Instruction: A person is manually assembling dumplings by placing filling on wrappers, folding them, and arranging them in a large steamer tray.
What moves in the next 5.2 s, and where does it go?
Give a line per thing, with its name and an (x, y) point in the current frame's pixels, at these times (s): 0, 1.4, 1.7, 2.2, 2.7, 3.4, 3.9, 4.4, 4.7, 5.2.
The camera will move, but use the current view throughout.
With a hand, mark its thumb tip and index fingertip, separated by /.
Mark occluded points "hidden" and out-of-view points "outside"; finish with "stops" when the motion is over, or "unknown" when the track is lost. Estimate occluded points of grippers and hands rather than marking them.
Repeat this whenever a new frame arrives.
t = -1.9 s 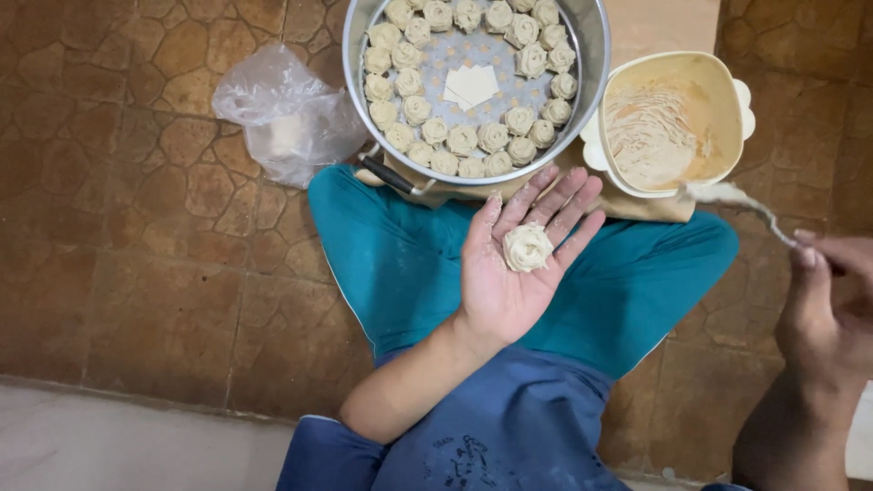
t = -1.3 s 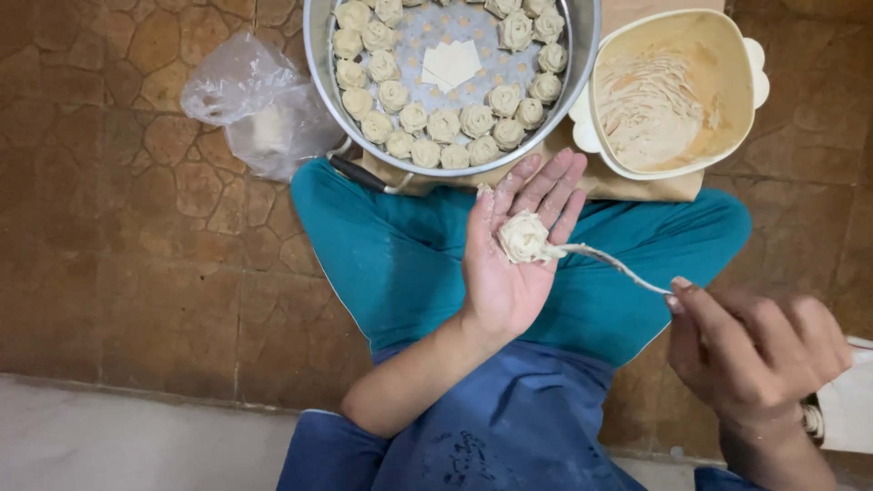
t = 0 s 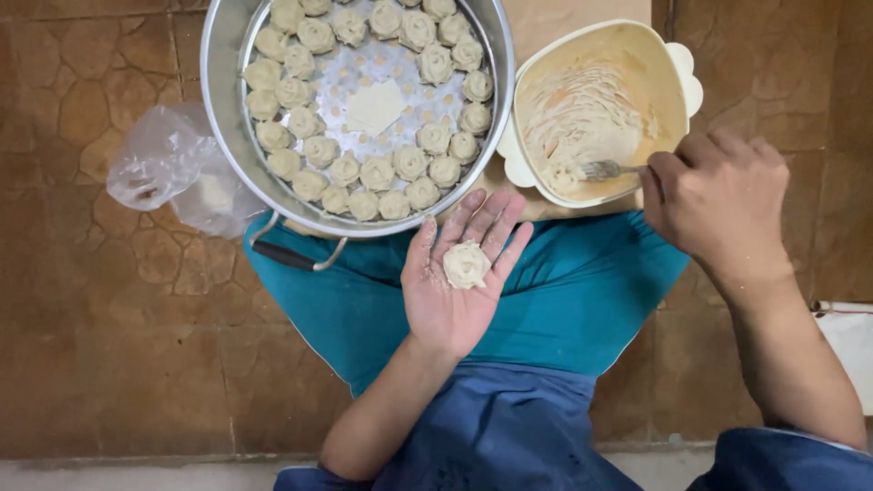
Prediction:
metal fork: (636, 169) (672, 195) (608, 274) (612, 285) (607, 288) (593, 333) (577, 362) (581, 360) (583, 329) (595, 376)
rose-shaped dumpling: (465, 265) (489, 243) (488, 263) (469, 297) (476, 325) (485, 332) (483, 329) (477, 331) stops
left hand: (429, 219)/(483, 194) (457, 193)/(512, 167) (449, 208)/(517, 183) (429, 239)/(499, 214) (437, 265)/(515, 247) (440, 268)/(530, 264) (436, 263)/(524, 259) (463, 273)/(512, 259) (462, 272)/(519, 259) (453, 273)/(510, 263)
right hand: (654, 166)/(672, 181) (707, 186)/(720, 193) (641, 264)/(644, 260) (675, 297)/(684, 292) (665, 297)/(679, 307) (635, 334)/(625, 335) (641, 372)/(597, 350) (637, 360)/(612, 360) (619, 316)/(611, 332) (658, 391)/(629, 382)

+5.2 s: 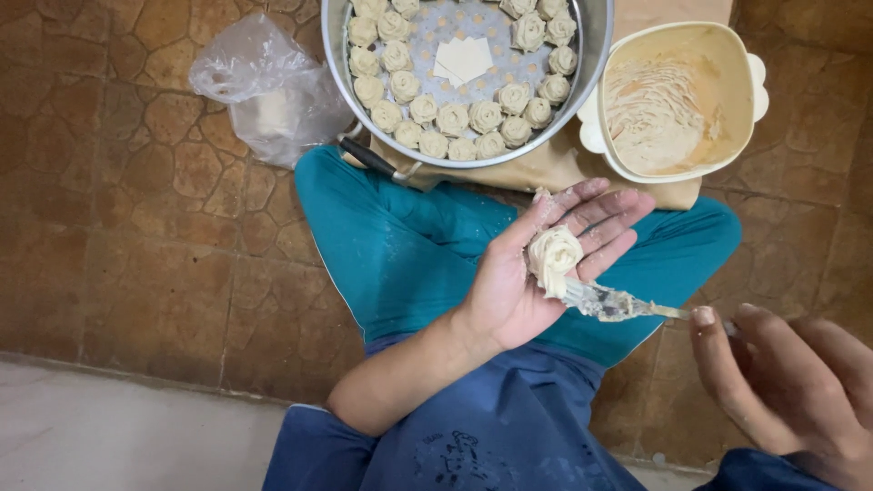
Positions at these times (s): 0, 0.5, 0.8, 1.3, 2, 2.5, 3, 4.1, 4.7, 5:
metal fork: (662, 311) (664, 322) (668, 320) (699, 313) (716, 281) (683, 244) (668, 247) (696, 254) (686, 276) (663, 285)
rose-shaped dumpling: (555, 254) (552, 253) (551, 252) (551, 260) (567, 261) (566, 251) (570, 257) (547, 248) (538, 235) (539, 236)
left hand: (547, 190)/(607, 187) (543, 191)/(601, 185) (532, 189)/(597, 182) (533, 193)/(603, 182) (560, 197)/(634, 189) (550, 179)/(634, 185) (555, 184)/(642, 192) (547, 189)/(603, 157) (526, 180)/(574, 147) (523, 178)/(567, 152)
right hand: (724, 328)/(699, 314) (739, 336)/(701, 323) (748, 333)/(709, 312) (746, 419)/(726, 350) (788, 296)/(772, 288) (763, 253)/(728, 253) (770, 244)/(705, 245) (758, 246)/(736, 251) (757, 276)/(721, 279) (733, 302)/(696, 292)

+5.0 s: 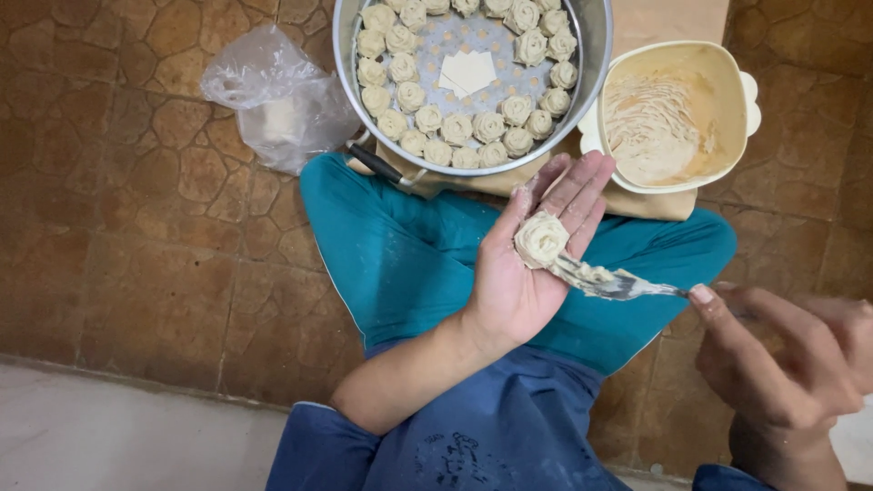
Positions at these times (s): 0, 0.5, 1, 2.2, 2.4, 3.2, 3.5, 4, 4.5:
metal fork: (662, 289) (650, 305) (648, 310) (659, 246) (667, 242) (679, 274) (661, 292) (656, 292) (707, 297)
rose-shaped dumpling: (542, 240) (539, 244) (538, 247) (554, 268) (548, 267) (528, 243) (529, 241) (534, 245) (540, 250)
left hand: (527, 184)/(569, 160) (515, 191)/(559, 169) (492, 192)/(558, 171) (499, 193)/(596, 193) (499, 194)/(594, 189) (474, 185)/(553, 159) (470, 186)/(551, 156) (473, 187)/(560, 157) (482, 183)/(570, 165)
right hand: (729, 305)/(694, 295) (724, 323)/(681, 316) (713, 321)/(676, 320) (770, 258)/(683, 237) (780, 253)/(697, 230) (742, 284)/(717, 276) (739, 314)/(688, 303) (732, 311)/(680, 291) (782, 311)/(766, 302)

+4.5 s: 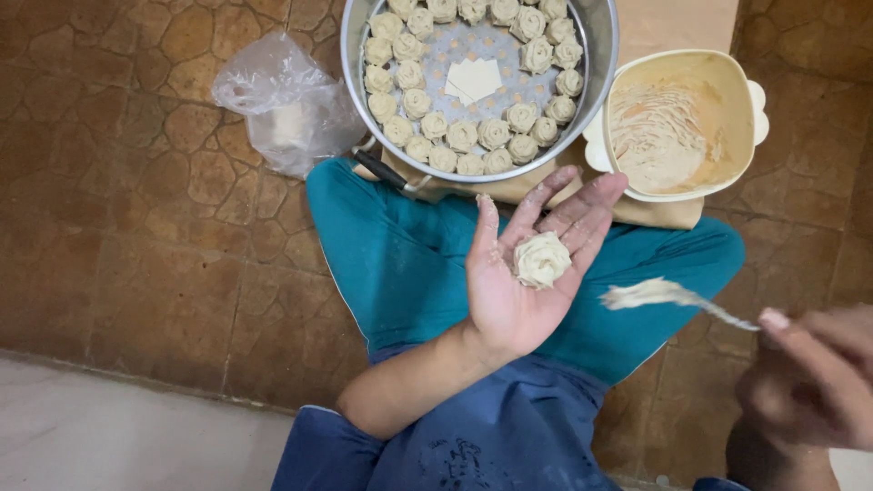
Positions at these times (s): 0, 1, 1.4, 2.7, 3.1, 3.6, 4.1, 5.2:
metal fork: (712, 308) (701, 171) (680, 177) (689, 232) (673, 238) (703, 237) (715, 229) (676, 229)
rose-shaped dumpling: (542, 259) (551, 210) (559, 202) (563, 219) (559, 227) (559, 234) (561, 242) (578, 252)
left hand: (484, 191)/(572, 174) (525, 156)/(581, 148) (533, 148)/(590, 141) (528, 162)/(597, 151) (523, 170)/(595, 160) (525, 172)/(601, 159) (528, 171)/(613, 157) (556, 180)/(644, 191)
right hand: (789, 324)/(772, 315) (725, 164)/(728, 187) (691, 175)/(692, 173) (717, 225)/(719, 224) (718, 225)/(716, 232) (736, 229)/(740, 226) (750, 219)/(757, 213) (721, 231)/(727, 220)

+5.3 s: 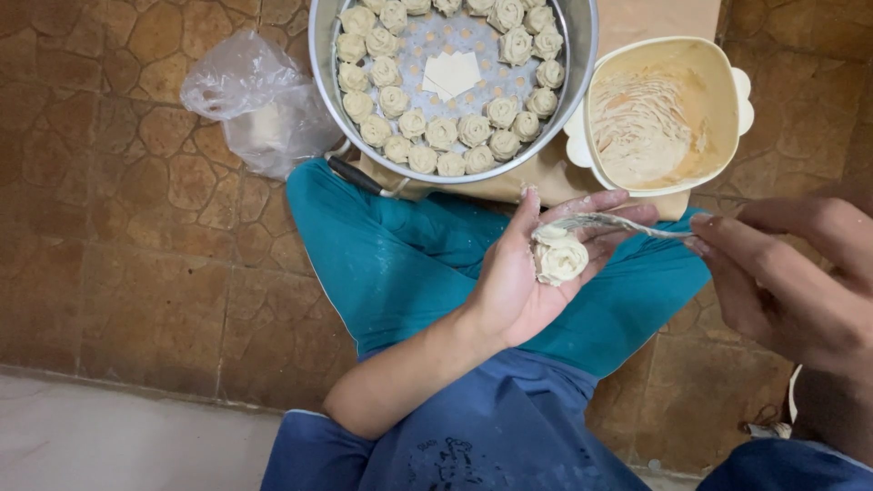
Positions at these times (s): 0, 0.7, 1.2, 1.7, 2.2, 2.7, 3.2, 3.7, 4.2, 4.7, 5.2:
metal fork: (655, 232) (625, 231) (620, 279) (665, 295) (655, 288) (632, 303) (729, 259) (683, 170) (695, 172) stops
rose-shaped dumpling: (559, 256) (554, 251) (544, 243) (543, 248) (535, 239) (529, 234) (519, 232) (509, 214) (507, 210) (499, 200) (489, 195)
left hand: (534, 183)/(628, 193) (524, 184)/(613, 188) (508, 178)/(592, 167) (504, 179)/(594, 169) (483, 180)/(566, 154) (467, 180)/(552, 149) (460, 169)/(552, 136) (459, 150)/(544, 121) (453, 148)/(538, 110) (435, 147)/(518, 114) (436, 138)/(510, 103)
right hand: (701, 237)/(702, 226) (678, 218)/(675, 232) (681, 274)/(667, 276) (720, 310)/(723, 294) (712, 313)/(714, 312) (684, 328)/(681, 325) (777, 295)/(788, 288) (696, 175)/(702, 169) (534, 273)/(589, 180) (478, 229)/(501, 145) (480, 218)/(493, 144)

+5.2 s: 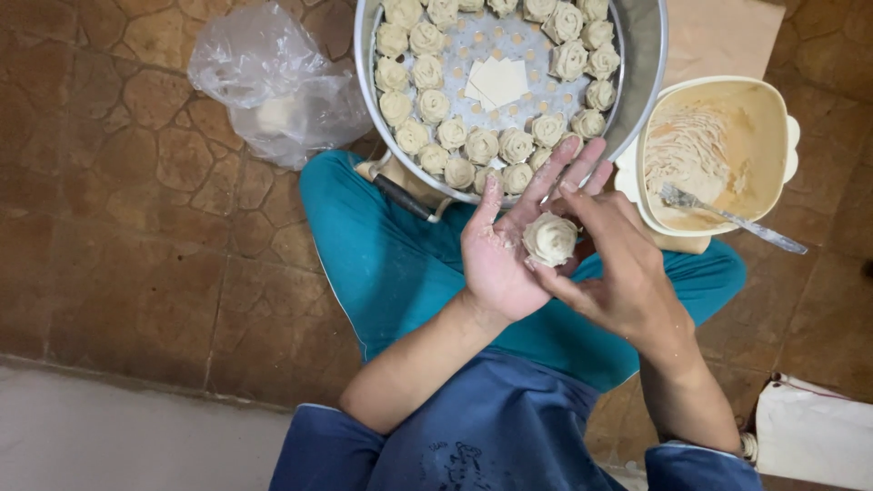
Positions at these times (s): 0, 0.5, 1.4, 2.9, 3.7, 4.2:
rose-shaped dumpling: (550, 240) (612, 218) (601, 177) (564, 89) (556, 99) (553, 102)
left hand: (498, 171)/(577, 141) (502, 178)/(531, 165) (571, 187)/(579, 162) (550, 78)/(557, 74) (534, 80)/(535, 92) (532, 89)/(545, 88)
right hand: (533, 259)/(564, 190) (593, 242)/(643, 162) (584, 195)/(619, 121) (674, 73)/(660, 28) (692, 88)/(687, 50) (699, 89)/(691, 52)

